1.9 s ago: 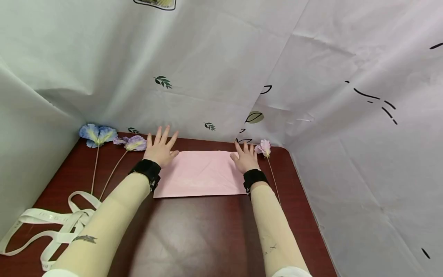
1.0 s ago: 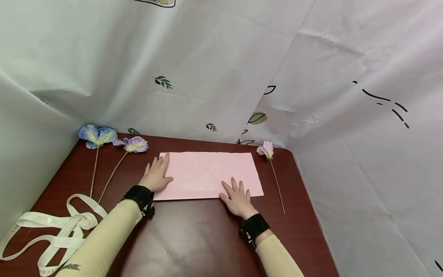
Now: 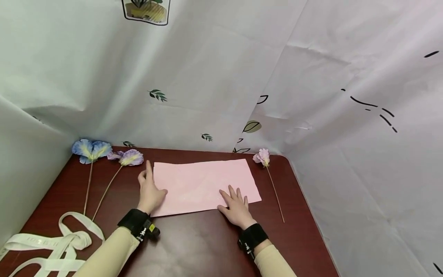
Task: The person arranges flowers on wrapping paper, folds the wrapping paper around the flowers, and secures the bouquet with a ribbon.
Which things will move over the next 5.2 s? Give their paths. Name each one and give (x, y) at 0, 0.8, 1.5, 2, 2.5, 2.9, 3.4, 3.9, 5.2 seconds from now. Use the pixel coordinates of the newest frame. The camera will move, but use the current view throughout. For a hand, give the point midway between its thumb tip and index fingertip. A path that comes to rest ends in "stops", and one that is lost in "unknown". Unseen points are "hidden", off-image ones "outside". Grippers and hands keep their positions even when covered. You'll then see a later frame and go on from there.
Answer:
pink and light blue wrapping paper: (204, 187) (204, 185) (202, 188) (200, 187) (201, 190) (197, 192) (203, 195) stops
left hand: (156, 177) (175, 196) (183, 205) (184, 210) (179, 206) (180, 207) (180, 201) (179, 203) (180, 190)
right hand: (219, 201) (223, 191) (217, 151) (206, 162) (219, 170) (233, 190) (242, 214) (219, 194) (216, 192)

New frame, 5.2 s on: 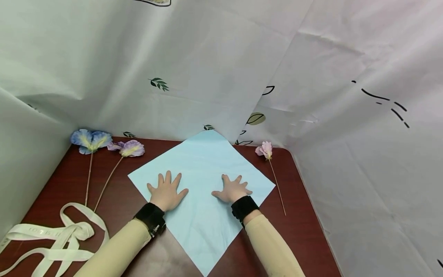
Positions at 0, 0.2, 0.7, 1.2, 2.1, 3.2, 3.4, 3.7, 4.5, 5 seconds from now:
right hand: (219, 185) (219, 183) (208, 167) (206, 165) (223, 183) (223, 183) unknown

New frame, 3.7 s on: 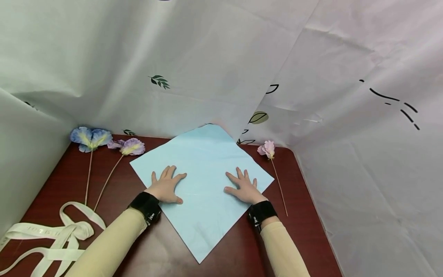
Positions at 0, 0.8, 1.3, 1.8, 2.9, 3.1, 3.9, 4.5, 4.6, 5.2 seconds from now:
pink artificial flower: (269, 152) (268, 151) (273, 150) (253, 138) (209, 141) (208, 142) (207, 142) stops
right hand: (229, 180) (284, 192) (281, 191) (248, 183) (210, 182) (210, 182) (208, 183) stops

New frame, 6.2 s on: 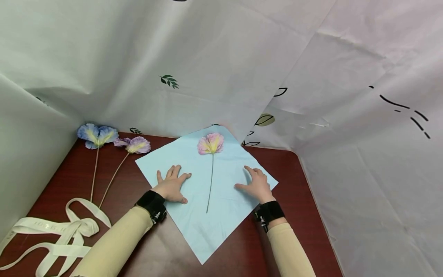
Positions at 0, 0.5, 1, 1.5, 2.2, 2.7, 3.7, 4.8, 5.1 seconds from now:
purple artificial flower: (136, 145) (136, 145) (136, 145) (136, 145) (136, 145) (134, 146) (138, 138) (210, 141) (210, 142)
left hand: (188, 189) (188, 189) (187, 189) (181, 184) (112, 175) (107, 182) (119, 174) (204, 175) (206, 176)
right hand: (241, 177) (240, 186) stops

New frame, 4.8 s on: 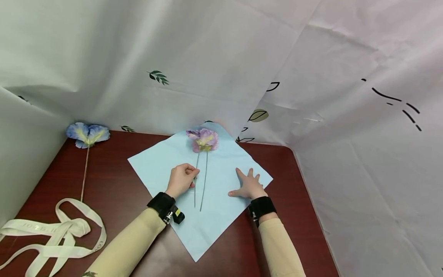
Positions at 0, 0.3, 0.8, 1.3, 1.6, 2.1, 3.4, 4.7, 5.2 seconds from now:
left hand: (197, 173) (200, 174) (199, 171) (203, 174) (202, 175) (203, 175) (208, 172) (181, 168) (107, 164)

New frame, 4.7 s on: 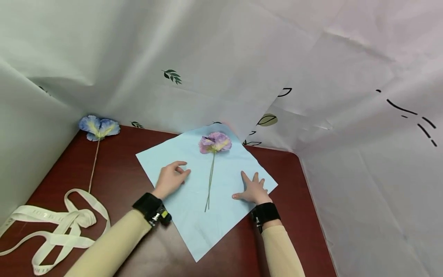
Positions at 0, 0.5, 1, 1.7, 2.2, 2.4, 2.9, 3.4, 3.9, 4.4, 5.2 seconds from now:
blue artificial flower: (99, 129) (99, 129) (99, 129) (99, 129) (112, 126) (114, 124) (117, 120) (150, 127) (202, 135) (210, 127) (206, 137)
left hand: (187, 167) (116, 159) (90, 164) (90, 166) (96, 162) (103, 158) (112, 156) (144, 171) (191, 176) (204, 168) (205, 173)

